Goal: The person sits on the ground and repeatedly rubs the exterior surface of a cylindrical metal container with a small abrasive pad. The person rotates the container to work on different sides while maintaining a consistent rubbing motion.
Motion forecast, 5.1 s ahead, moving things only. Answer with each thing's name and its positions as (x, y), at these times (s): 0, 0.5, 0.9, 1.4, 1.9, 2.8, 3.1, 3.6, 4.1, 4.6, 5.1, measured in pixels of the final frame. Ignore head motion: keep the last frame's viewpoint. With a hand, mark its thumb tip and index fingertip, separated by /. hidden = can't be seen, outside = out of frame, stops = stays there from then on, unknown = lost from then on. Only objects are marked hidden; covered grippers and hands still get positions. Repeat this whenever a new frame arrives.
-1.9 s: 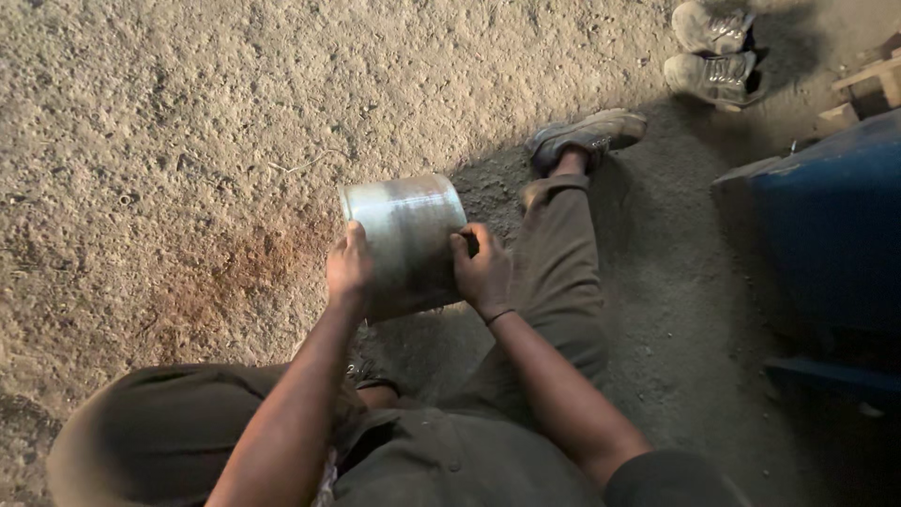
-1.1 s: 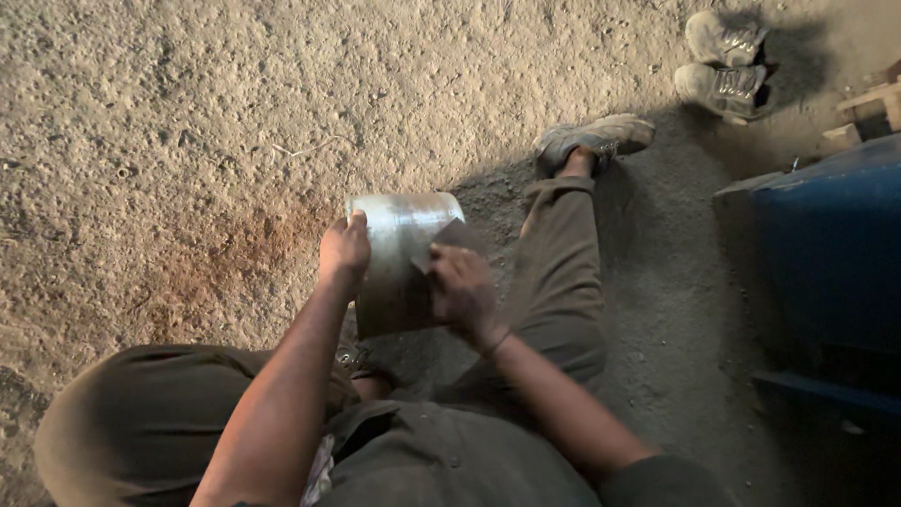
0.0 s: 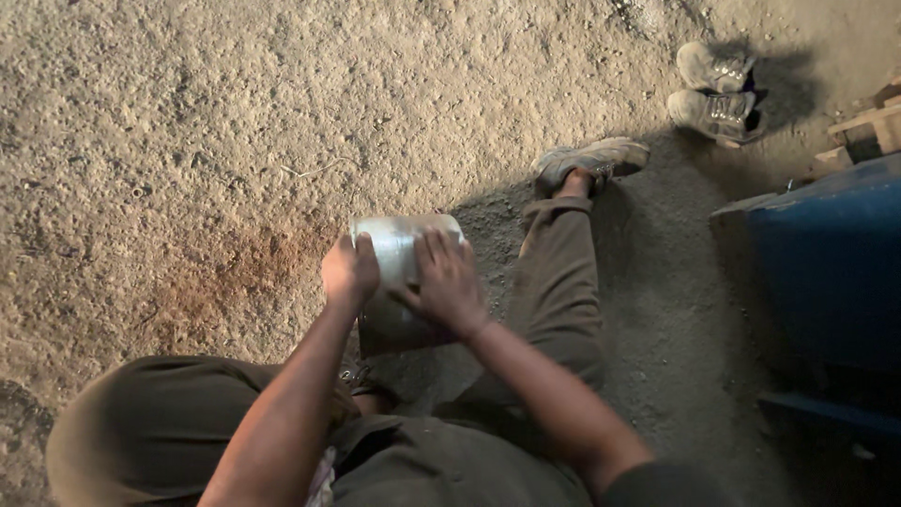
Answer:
small dark abrasive pad: (428, 258) (427, 268) (439, 279) (441, 276) (438, 257) (434, 265) (442, 274) (439, 259) (438, 242) (438, 244) (438, 254)
right hand: (390, 288)/(423, 234) (397, 306)/(422, 249) (410, 318)/(428, 268) (409, 307)/(434, 246) (401, 282)/(431, 234) (394, 305)/(427, 241) (402, 317)/(434, 250) (405, 295)/(438, 233) (407, 259)/(438, 220) (413, 253)/(441, 231) (406, 276)/(438, 231)

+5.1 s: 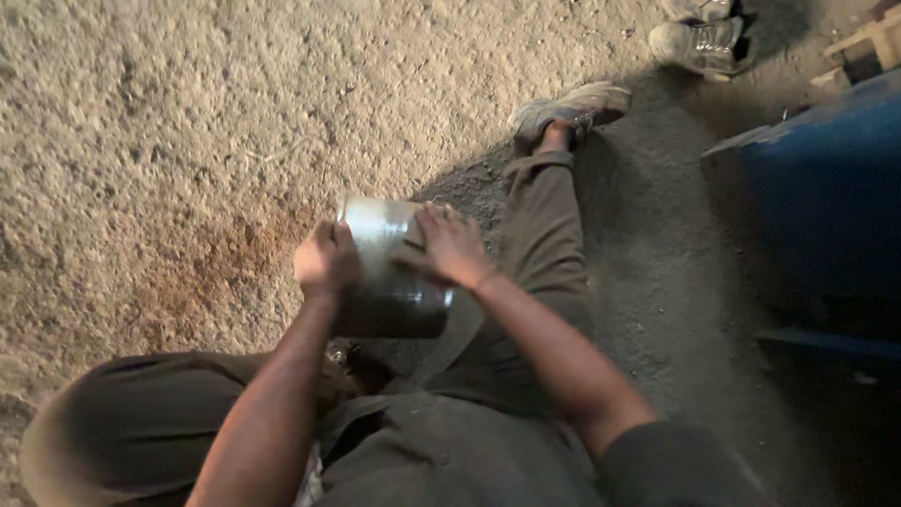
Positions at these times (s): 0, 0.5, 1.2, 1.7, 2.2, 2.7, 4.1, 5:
small dark abrasive pad: (421, 232) (432, 255) (404, 230) (404, 227) (410, 247) (417, 268) (392, 248) (389, 234)
left hand: (336, 224)/(342, 241) (342, 223)/(340, 237) (343, 221)/(343, 233) (343, 222)/(343, 237) (342, 226)/(342, 241) (346, 224)/(346, 235) (332, 207)/(334, 214) (335, 209)/(329, 221)
right hand: (390, 257)/(419, 209) (396, 303)/(422, 231) (372, 262)/(403, 196) (377, 255)/(404, 203) (384, 288)/(403, 222) (390, 336)/(405, 261) (360, 311)/(372, 232) (360, 269)/(385, 203)

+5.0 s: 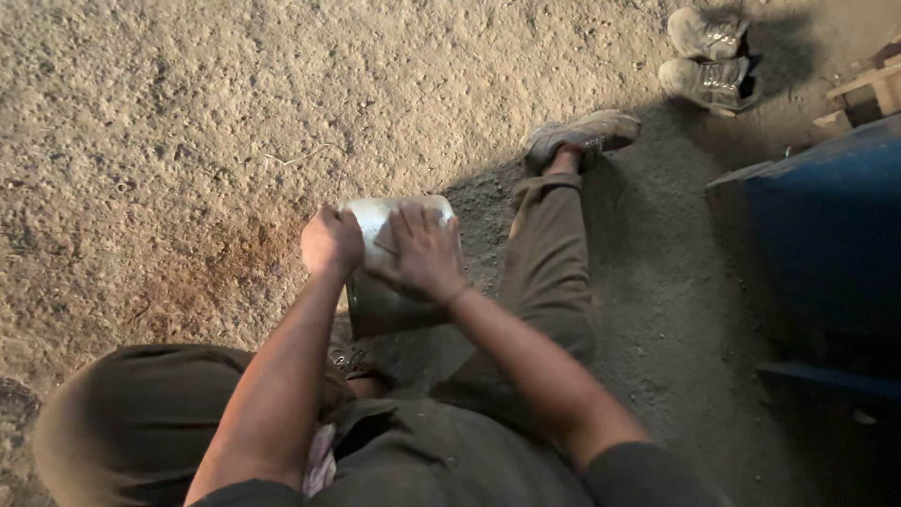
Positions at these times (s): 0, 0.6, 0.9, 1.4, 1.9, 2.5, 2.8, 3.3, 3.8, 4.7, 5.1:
small dark abrasive pad: (397, 234) (404, 229) (437, 265) (438, 264) (416, 243) (433, 255) (405, 236) (425, 245) (429, 254) (429, 255) (415, 239)
left hand: (345, 207)/(338, 220) (344, 207)/(336, 217) (348, 209)/(345, 221) (346, 210)/(342, 219) (345, 209)/(341, 219) (348, 215)/(346, 224) (349, 220)/(342, 231) (354, 227)/(351, 238) (356, 227)/(355, 239) (353, 203)/(342, 212) (353, 203)/(344, 213)
right hand: (366, 266)/(395, 203) (373, 263)/(401, 199) (406, 327)/(426, 254) (408, 329)/(427, 255) (387, 292)/(411, 216) (399, 315)/(420, 241) (380, 275)/(406, 210) (396, 296)/(419, 227) (397, 321)/(418, 246) (400, 318)/(424, 244) (386, 280)/(419, 210)

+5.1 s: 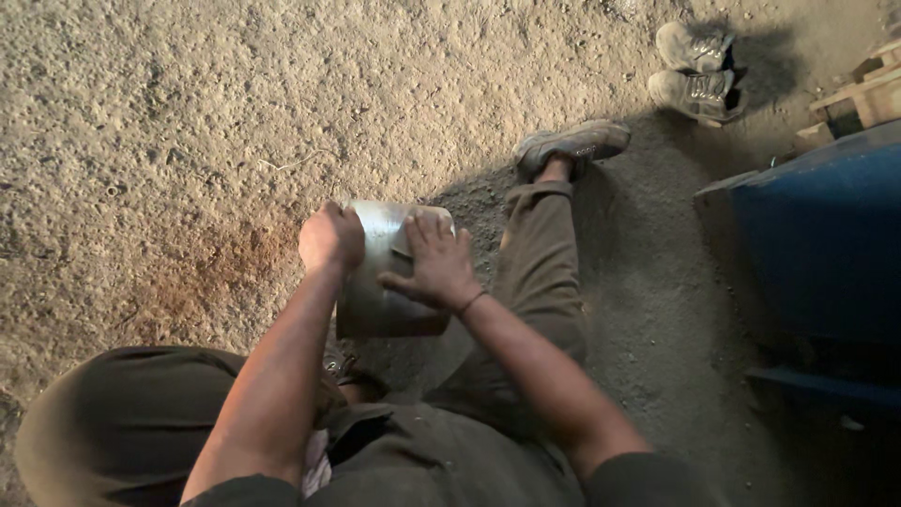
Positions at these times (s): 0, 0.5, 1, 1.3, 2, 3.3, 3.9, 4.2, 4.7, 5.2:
small dark abrasive pad: (410, 242) (409, 250) (425, 250) (430, 269) (432, 284) (427, 263) (428, 258) (417, 282) (402, 271) (387, 270)
left hand: (349, 206)/(339, 216) (352, 210)/(342, 220) (350, 208)/(344, 219) (351, 207)/(345, 218) (348, 214)/(345, 224) (347, 233)/(344, 246) (345, 222)/(348, 236) (341, 215)/(340, 222) (330, 224)/(331, 229) (324, 217)/(333, 224)
right hand: (380, 283)/(414, 214) (380, 293)/(412, 223) (388, 305)/(417, 234) (398, 327)/(425, 252) (402, 357)/(416, 282) (387, 313)/(413, 246) (390, 323)/(412, 251) (383, 352)/(399, 277) (384, 354)/(392, 273) (366, 357)/(373, 272)

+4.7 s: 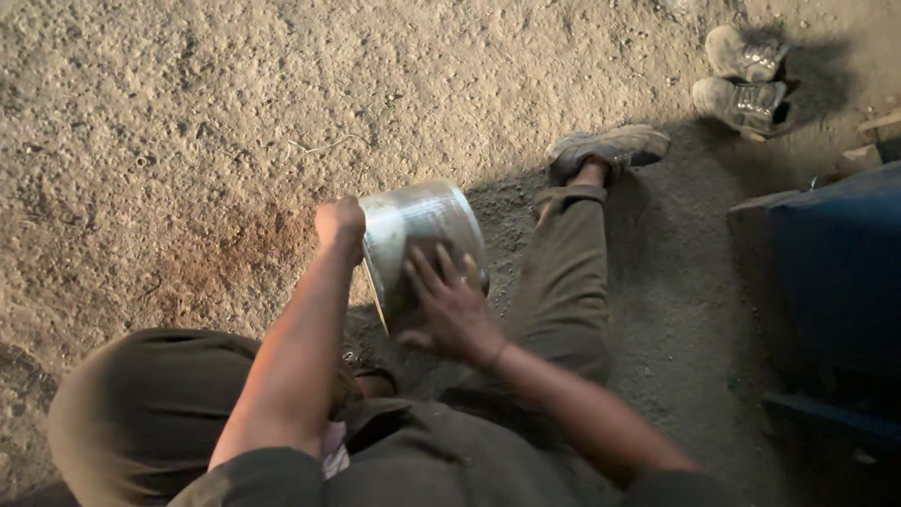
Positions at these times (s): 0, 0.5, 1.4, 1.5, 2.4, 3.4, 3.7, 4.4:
small dark abrasive pad: (424, 261) (409, 259) (389, 230) (392, 242) (390, 233) (385, 230) (403, 260) (385, 227)
left hand: (354, 208)/(355, 213) (349, 201)/(357, 209) (358, 213)/(372, 220) (351, 206)/(365, 210) (360, 205)/(364, 218) (351, 207)/(359, 221) (352, 209)/(359, 225) (357, 224)/(370, 229)
right hand: (400, 342)/(413, 262) (383, 344)/(395, 260) (371, 309)/(373, 235) (380, 326)/(378, 249) (372, 313)/(376, 243) (360, 309)/(372, 238) (389, 347)/(388, 274) (352, 276)/(372, 212)

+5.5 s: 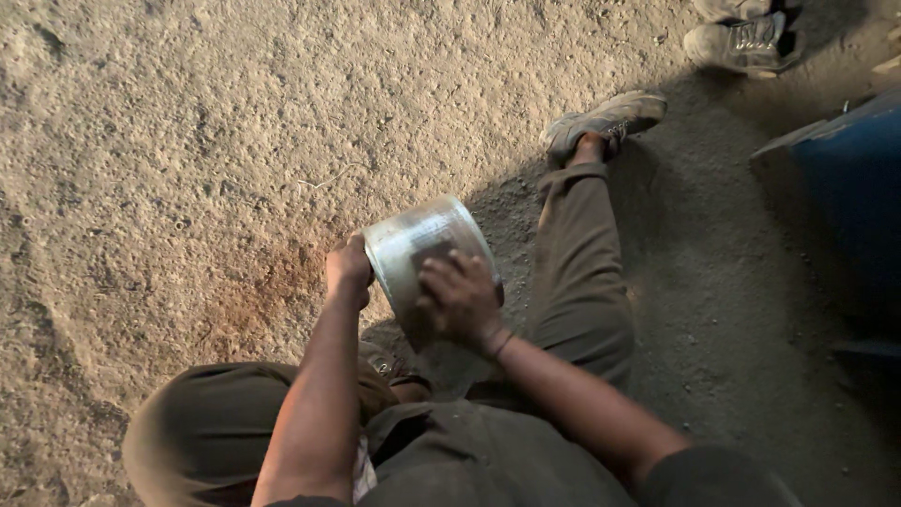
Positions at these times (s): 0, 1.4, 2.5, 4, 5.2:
small dark abrasive pad: (432, 262) (474, 241) (476, 248) (463, 204) (470, 213)
left hand: (356, 232)/(370, 239) (393, 210)/(378, 228) (383, 219)/(371, 220) (384, 226)/(376, 236) (387, 230)/(386, 243)
right hand: (420, 299)/(426, 277) (471, 233)/(477, 217) (460, 238)/(475, 234) (445, 196)/(464, 191) (453, 205)/(470, 203)

